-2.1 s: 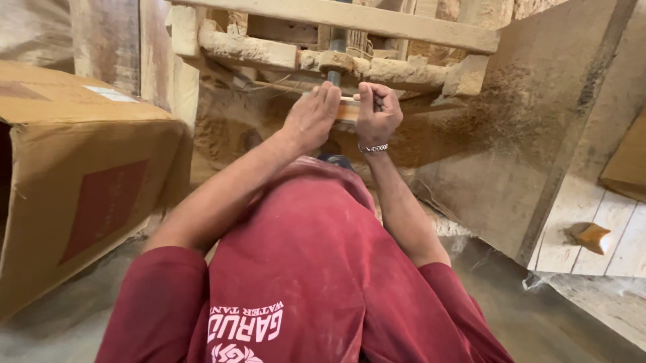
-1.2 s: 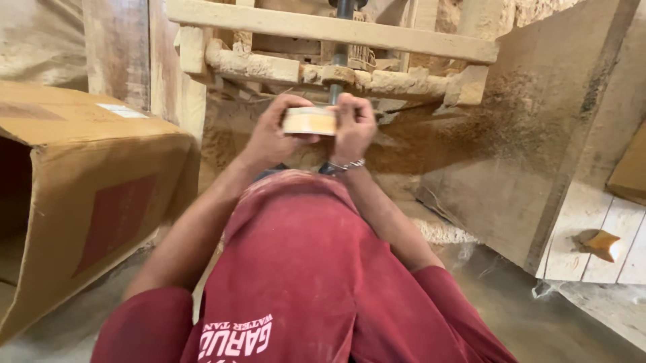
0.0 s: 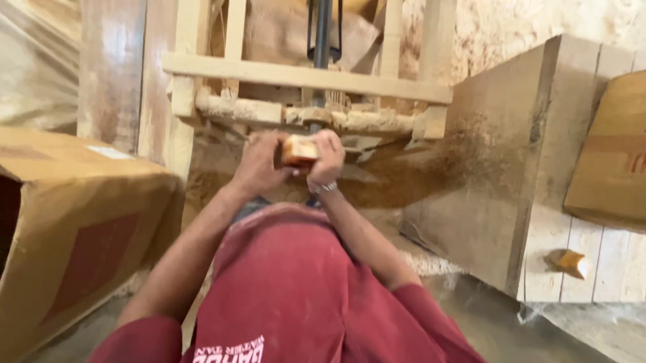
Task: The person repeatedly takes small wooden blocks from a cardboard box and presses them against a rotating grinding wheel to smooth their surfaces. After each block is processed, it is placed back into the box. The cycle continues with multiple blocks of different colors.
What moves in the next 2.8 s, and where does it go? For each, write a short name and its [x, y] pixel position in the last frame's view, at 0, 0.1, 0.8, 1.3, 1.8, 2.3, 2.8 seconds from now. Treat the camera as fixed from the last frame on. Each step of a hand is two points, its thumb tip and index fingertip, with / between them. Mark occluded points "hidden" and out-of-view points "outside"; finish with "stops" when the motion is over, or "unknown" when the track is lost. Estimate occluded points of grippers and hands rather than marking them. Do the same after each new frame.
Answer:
orange-faced wooden block: [300, 150] [309, 154] [287, 153] [303, 155] [291, 149] [279, 147] outside
left hand: [290, 167]/[285, 141] [289, 169]/[291, 145] [280, 158]/[278, 148] [304, 167]/[301, 143] [293, 156]/[286, 137] [277, 160]/[260, 141] [365, 186]/[364, 171]
right hand: [319, 128]/[314, 133] [333, 133]/[327, 138] [286, 129]/[295, 126] [305, 148]/[320, 139] [293, 136]/[300, 140] [276, 161]/[280, 135] outside

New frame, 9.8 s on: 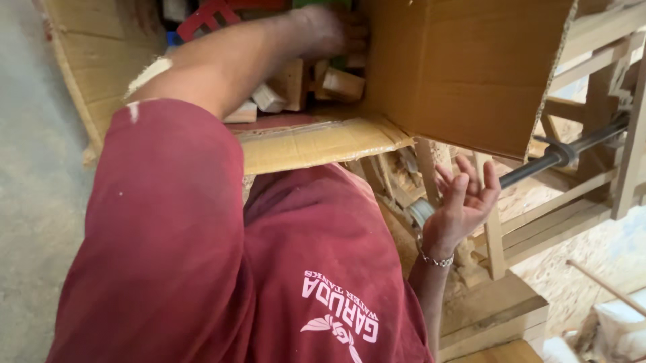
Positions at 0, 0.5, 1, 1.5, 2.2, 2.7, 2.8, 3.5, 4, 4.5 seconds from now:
bright green-faced wooden block: hidden hidden [475, 208] [447, 279] [438, 238] [446, 251] [451, 260] [432, 220] [450, 254] [446, 244]
right hand: [464, 173]/[490, 160] [445, 197]/[449, 187] [481, 265]/[482, 246] [446, 261]/[450, 259] [442, 223]/[440, 227] [452, 240]/[447, 238] [442, 244]/[445, 245] [438, 211]/[430, 211] [452, 247]/[449, 245] [445, 223]/[445, 224]

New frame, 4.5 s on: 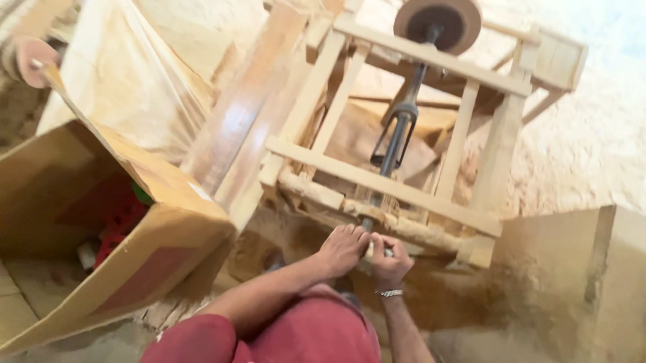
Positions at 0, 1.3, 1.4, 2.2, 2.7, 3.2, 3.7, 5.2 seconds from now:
bright green-faced wooden block: [376, 249] [358, 250] [362, 246] [341, 231] outside hidden hidden hidden
left hand: [362, 248]/[364, 241] [353, 253]/[357, 242] [354, 250]/[357, 239] [322, 241]/[321, 220] [397, 276]/[391, 250] [347, 240]/[352, 245] [111, 227]/[112, 227] [97, 172]/[111, 173]
right hand: [376, 234]/[381, 235] [362, 238]/[368, 243] [364, 236]/[367, 240] [342, 250]/[357, 226] outside [541, 293]/[561, 294] [412, 228]/[415, 224] [328, 228]/[335, 213]

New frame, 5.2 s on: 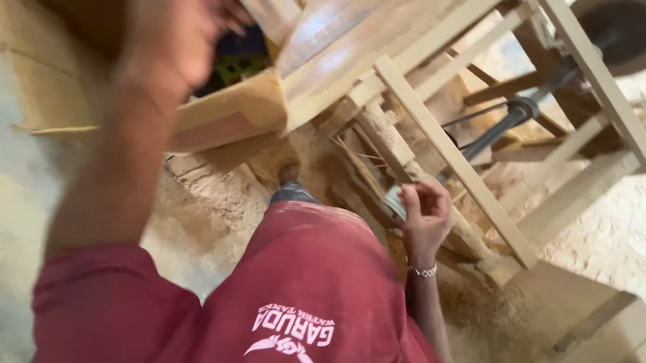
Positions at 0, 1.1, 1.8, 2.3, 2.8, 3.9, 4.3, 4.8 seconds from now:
dark green-faced wooden block: hidden [447, 242] [418, 229] [393, 189] [410, 215] [417, 225] [404, 210] [407, 197]
left hand: outside/[248, 5] [420, 245]/[445, 227] [404, 216]/[411, 213] [381, 201]/[391, 180] [394, 221]/[411, 207] [403, 215]/[409, 207] [391, 200]/[395, 195] [387, 204]/[401, 180]
right hand: [409, 190]/[423, 180] [481, 246]/[473, 247] [432, 218]/[435, 224] [418, 184]/[421, 188] [412, 205]/[422, 215] [439, 221]/[439, 224] [422, 202]/[424, 207] [439, 197]/[434, 200]

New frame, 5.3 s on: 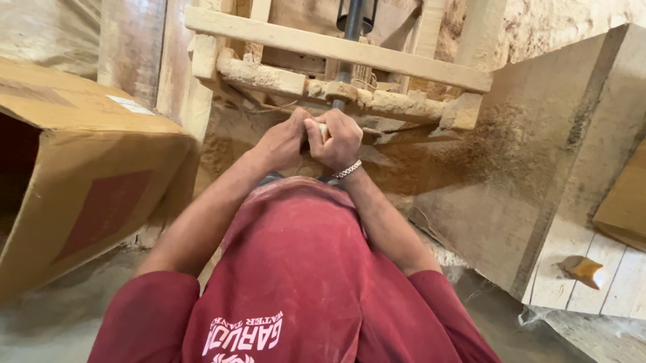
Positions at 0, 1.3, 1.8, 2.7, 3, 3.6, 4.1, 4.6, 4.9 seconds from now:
blue-faced wooden block: hidden hidden hidden [79, 103] [72, 99] outside [312, 140] [371, 159] [364, 136]
left hand: [313, 146]/[309, 125] [376, 182]/[374, 166] [276, 125]/[287, 121] [96, 157]/[92, 156] [120, 118]/[112, 111] outside [315, 168]/[322, 151] [352, 169]/[362, 135] [340, 143]/[349, 118]

